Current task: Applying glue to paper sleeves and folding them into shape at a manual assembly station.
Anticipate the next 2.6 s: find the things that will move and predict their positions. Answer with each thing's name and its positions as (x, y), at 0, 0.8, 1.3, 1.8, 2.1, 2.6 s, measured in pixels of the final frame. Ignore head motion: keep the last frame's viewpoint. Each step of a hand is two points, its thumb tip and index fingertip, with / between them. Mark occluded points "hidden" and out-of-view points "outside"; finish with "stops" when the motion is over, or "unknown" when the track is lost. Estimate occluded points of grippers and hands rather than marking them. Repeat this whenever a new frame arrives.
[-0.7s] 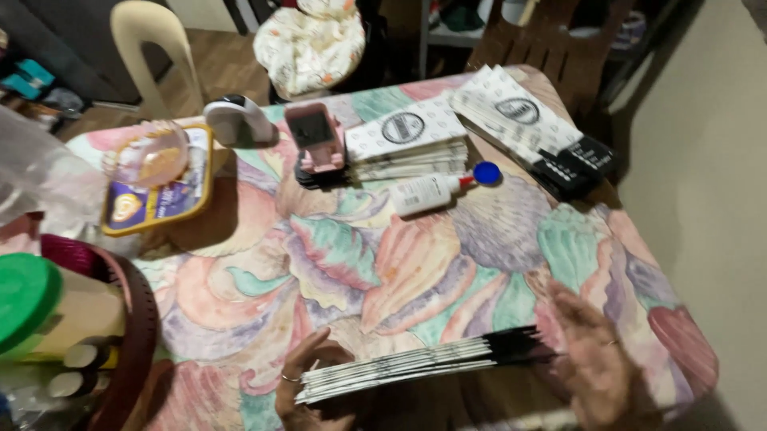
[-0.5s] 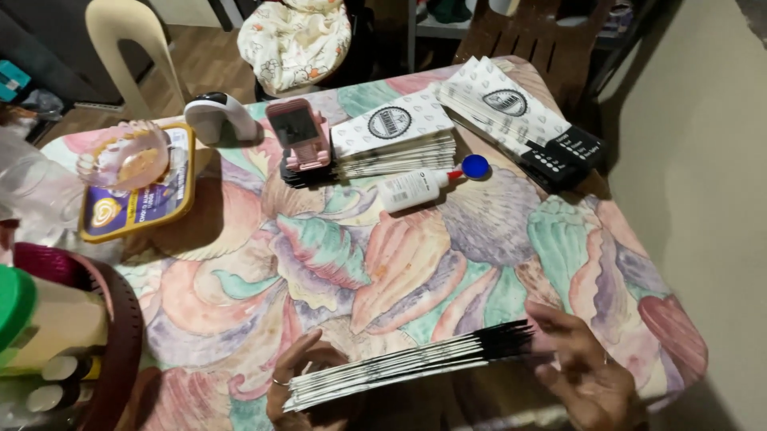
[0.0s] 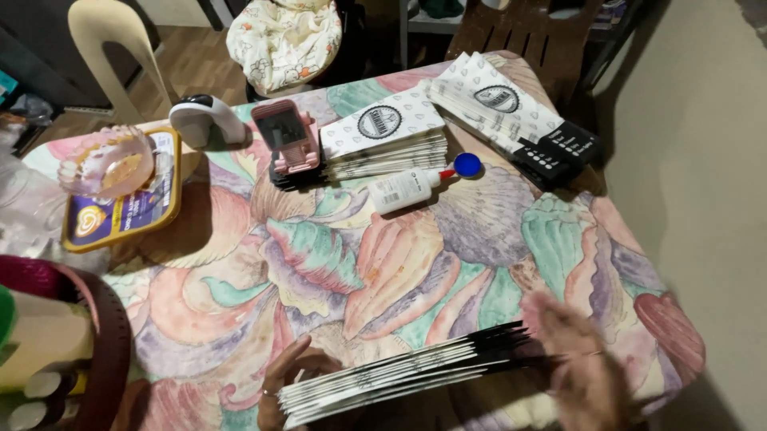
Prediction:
left hand: (323, 398)/(304, 339) (329, 385)/(308, 340) (317, 398)/(312, 342) (352, 412)/(307, 339) (358, 402)/(309, 338) (362, 398)/(310, 338)
right hand: (554, 364)/(550, 313) (559, 367)/(556, 354) (562, 356)/(548, 340) (547, 367)/(542, 343) (527, 341)/(520, 325) (520, 349)/(517, 333)

